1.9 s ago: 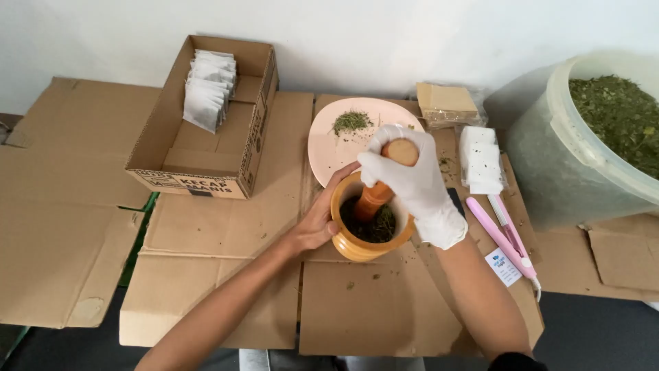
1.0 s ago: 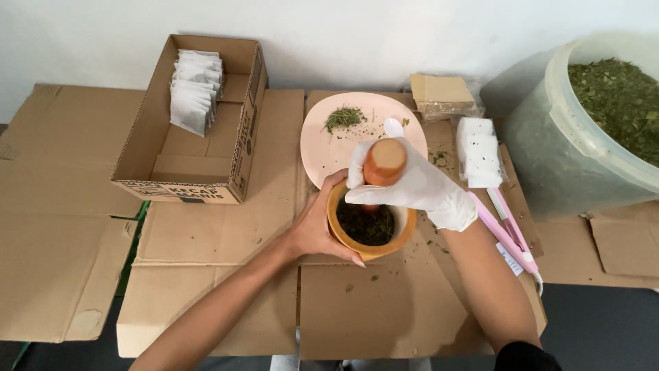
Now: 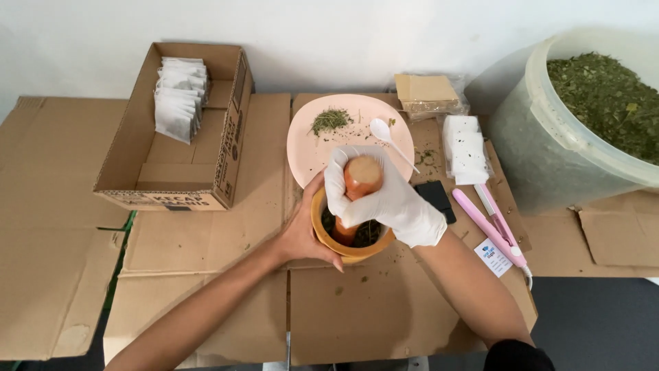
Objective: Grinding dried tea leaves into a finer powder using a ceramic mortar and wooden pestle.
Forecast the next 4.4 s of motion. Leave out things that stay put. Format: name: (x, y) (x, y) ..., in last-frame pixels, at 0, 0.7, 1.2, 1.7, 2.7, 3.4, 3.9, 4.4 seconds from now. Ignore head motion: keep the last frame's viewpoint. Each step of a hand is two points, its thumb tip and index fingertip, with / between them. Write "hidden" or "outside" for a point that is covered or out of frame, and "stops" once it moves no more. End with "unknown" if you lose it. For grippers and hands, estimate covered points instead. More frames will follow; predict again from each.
wooden pestle: (356, 196) (370, 191) (357, 201) (358, 186) (361, 203) (366, 192) (354, 200) (363, 200)
left hand: (343, 270)/(329, 164) (348, 272)/(337, 184) (346, 271)/(336, 186) (346, 267)/(333, 186) (347, 271)/(337, 186) (350, 271)/(338, 185) (347, 276)/(337, 192) (347, 272)/(341, 190)
right hand: (339, 236)/(340, 201) (344, 212)/(357, 201) (331, 199)/(348, 202) (339, 212)/(353, 205) (321, 207)/(332, 198) (331, 213)/(351, 208) (313, 200)/(329, 205) (328, 206)/(343, 210)

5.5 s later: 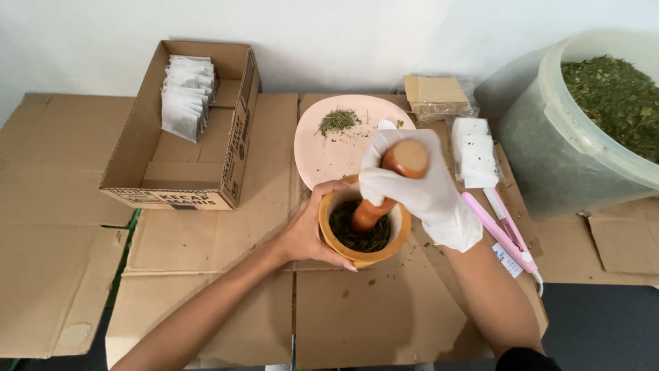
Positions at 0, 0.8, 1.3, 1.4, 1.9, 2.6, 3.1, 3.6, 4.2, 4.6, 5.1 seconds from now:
wooden pestle: (387, 185) (375, 179) (366, 185) (367, 187) (390, 193) (367, 189) (378, 187) (393, 183) (388, 178) (376, 185) (376, 194)
right hand: (355, 173)/(366, 179) (364, 130)/(370, 140) (336, 184)/(351, 186) (337, 188)/(352, 190) (342, 207)/(354, 205) (325, 187)/(348, 201) (342, 179)/(359, 192) (353, 186)/(368, 191) (355, 161)/(366, 168) (333, 177)/(353, 186) (336, 204)/(351, 200)

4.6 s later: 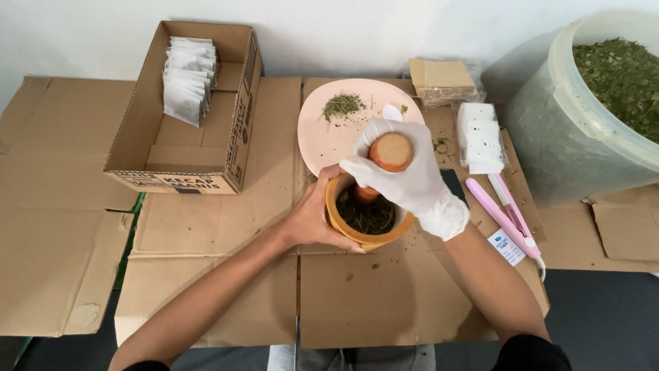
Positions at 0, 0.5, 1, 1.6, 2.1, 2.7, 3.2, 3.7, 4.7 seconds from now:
wooden pestle: (383, 166) (383, 174) (381, 181) (384, 165) (380, 175) (377, 183) (374, 183) (380, 171) (376, 179)
right hand: (340, 158)/(359, 167) (342, 185)/(357, 181) (345, 194)/(361, 188) (346, 173)/(362, 171) (341, 190)/(355, 184) (332, 212)/(347, 188) (332, 200)/(346, 191) (340, 177)/(353, 171) (339, 182)/(352, 180)

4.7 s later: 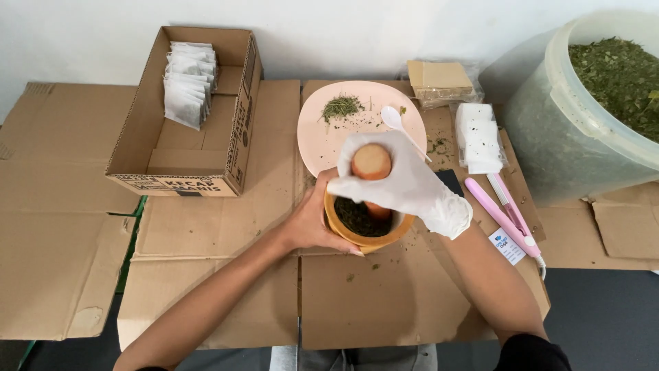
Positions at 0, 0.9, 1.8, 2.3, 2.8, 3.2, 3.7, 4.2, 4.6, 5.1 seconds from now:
wooden pestle: (374, 179) (369, 183) (368, 186) (372, 180) (375, 175) (369, 181) (370, 168) (368, 171) (375, 164) (368, 176)
right hand: (337, 182)/(350, 181) (332, 199)/(343, 193) (331, 202)/(344, 197) (338, 190)/(346, 181) (337, 189)/(350, 180) (329, 201)/(339, 188) (333, 166)/(344, 162) (328, 175)/(340, 173) (338, 159)/(347, 159) (335, 188)/(345, 183)

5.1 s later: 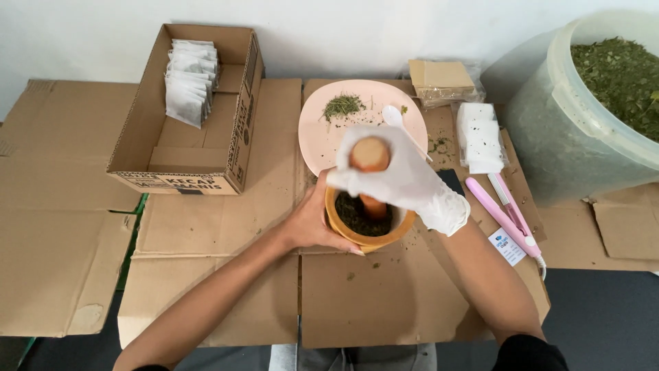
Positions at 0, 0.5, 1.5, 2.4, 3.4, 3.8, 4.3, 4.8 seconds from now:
wooden pestle: (372, 175) (384, 162) (374, 184) (385, 183) (377, 174) (381, 190) (362, 198) (371, 176)
right hand: (339, 186)/(348, 181) (346, 163)/(358, 161) (338, 219)/(351, 204) (361, 214)/(377, 199) (340, 204)/(355, 189) (348, 230)/(361, 212) (330, 231)/(338, 216) (338, 190)/(346, 181)

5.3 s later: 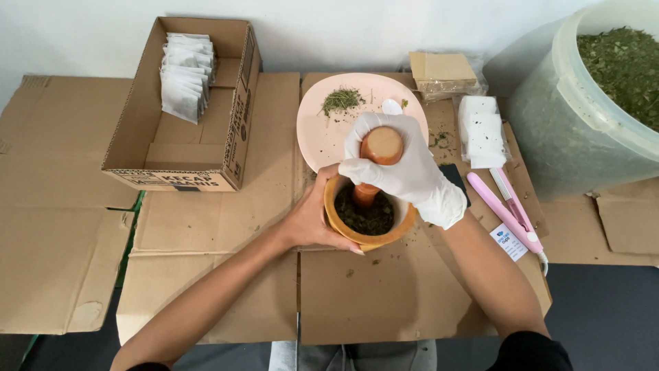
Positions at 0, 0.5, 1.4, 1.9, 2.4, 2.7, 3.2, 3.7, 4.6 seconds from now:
wooden pestle: (375, 165) (377, 169) (375, 169) (379, 177) (374, 181) (382, 163) (377, 170) (383, 164) (364, 177)
right hand: (339, 169)/(355, 166) (340, 177)/(355, 169) (336, 177)/(347, 167) (343, 198)/(355, 186) (335, 194)/(347, 183) (345, 165)/(354, 156) (338, 174)/(350, 169) (346, 160)/(359, 157) (326, 191)/(337, 179)

